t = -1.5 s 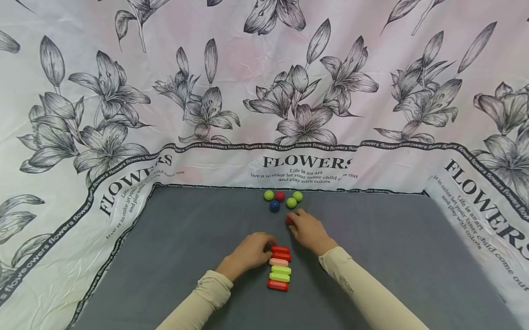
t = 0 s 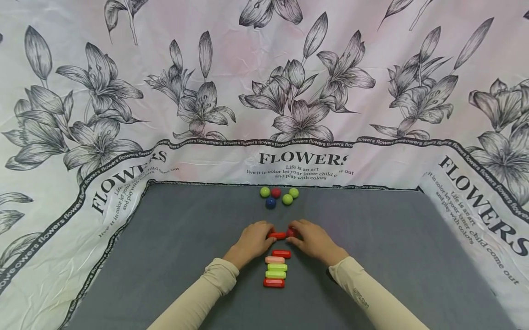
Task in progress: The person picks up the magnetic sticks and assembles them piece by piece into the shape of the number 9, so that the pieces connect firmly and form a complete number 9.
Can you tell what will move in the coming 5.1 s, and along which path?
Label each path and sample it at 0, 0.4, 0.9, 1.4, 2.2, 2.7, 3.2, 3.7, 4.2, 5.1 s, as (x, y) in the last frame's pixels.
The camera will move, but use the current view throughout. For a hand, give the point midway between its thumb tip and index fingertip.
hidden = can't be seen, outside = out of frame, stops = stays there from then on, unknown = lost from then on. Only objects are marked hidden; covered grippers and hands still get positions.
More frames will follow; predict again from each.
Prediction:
red magnetic ball: (292, 230) (291, 234) (294, 237) (297, 237) (301, 236) (299, 236) (295, 234) stops
red magnetic stick: (278, 236) (280, 236) (283, 238) (286, 237) (288, 236) (288, 235) (284, 234) stops
blue magnetic ball: (270, 203) (270, 203) (270, 203) (270, 203) (272, 202) (266, 208) (262, 226) (266, 232) stops
left hand: (279, 236) (281, 236) (287, 237) (274, 205) (278, 201) (272, 208) (271, 225) (275, 232) (275, 233) (280, 242)

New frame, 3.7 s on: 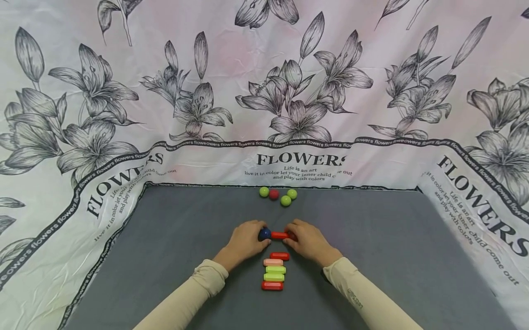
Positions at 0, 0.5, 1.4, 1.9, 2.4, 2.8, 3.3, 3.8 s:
red magnetic stick: (279, 256) (279, 256) (279, 256) (279, 256) (281, 256) (281, 254) (265, 251) (256, 244)
left hand: (273, 234) (273, 235) (279, 244) (280, 254) (285, 252) (287, 256) (272, 250) (263, 241)

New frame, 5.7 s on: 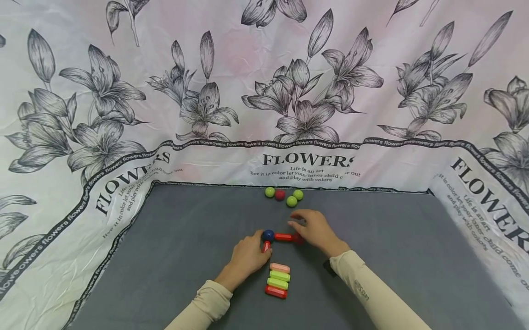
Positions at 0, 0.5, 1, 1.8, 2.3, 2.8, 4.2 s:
red magnetic ball: (298, 238) (298, 238) (298, 238) (298, 238) (298, 235) (288, 231) (282, 234)
red magnetic stick: (283, 237) (283, 237) (283, 237) (283, 237) (284, 235) (274, 231) (268, 234)
blue magnetic ball: (268, 236) (268, 236) (268, 236) (268, 236) (269, 234) (259, 231) (252, 234)
red magnetic stick: (266, 247) (267, 247) (266, 247) (267, 246) (267, 244) (258, 241) (252, 245)
green magnetic ball: (291, 202) (291, 202) (291, 202) (290, 208) (284, 212) (261, 250) (256, 260)
left hand: (272, 240) (272, 240) (271, 241) (272, 240) (272, 239) (263, 236) (259, 236)
right hand: (293, 219) (300, 194) (293, 196) (290, 205) (286, 212) (262, 248) (257, 261)

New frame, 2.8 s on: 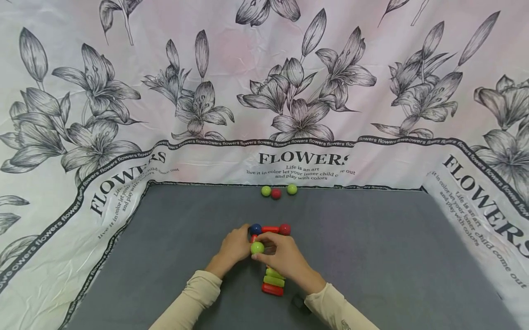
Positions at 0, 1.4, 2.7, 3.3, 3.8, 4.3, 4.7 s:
green magnetic ball: (257, 248) (253, 258) (248, 260) (248, 260) (248, 260) (247, 258) (247, 254)
right hand: (258, 246) (254, 259) (260, 255) (275, 257) (280, 261) (279, 259) (275, 258)

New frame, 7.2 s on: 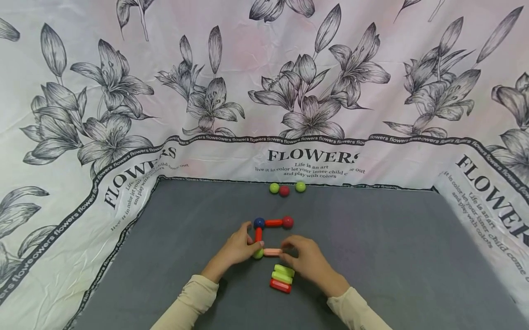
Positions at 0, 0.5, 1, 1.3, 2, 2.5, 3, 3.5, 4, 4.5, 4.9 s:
lime green magnetic stick: (284, 270) (284, 270) (284, 270) (282, 269) (285, 268) (287, 261) (293, 239) stops
left hand: (261, 232) (264, 216) (274, 218) (274, 221) stops
right hand: (283, 252) (286, 264) (285, 266) (286, 266) (287, 267) (289, 260) (296, 238) (296, 233) stops

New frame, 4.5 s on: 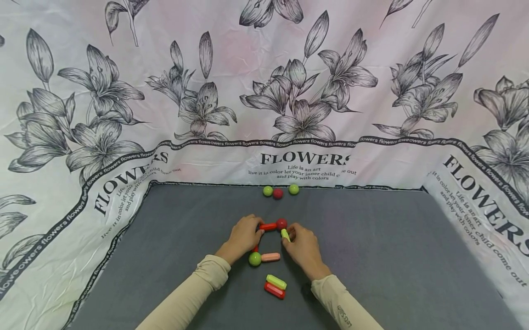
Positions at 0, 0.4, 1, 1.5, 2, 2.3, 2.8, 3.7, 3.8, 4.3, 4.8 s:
left hand: (268, 227) (268, 227) (275, 234) (280, 252) (279, 260) stops
right hand: (289, 234) (289, 235) (299, 218) (301, 203) (301, 193) (301, 191) (301, 188) (299, 187) (299, 187) (295, 188) (294, 188)

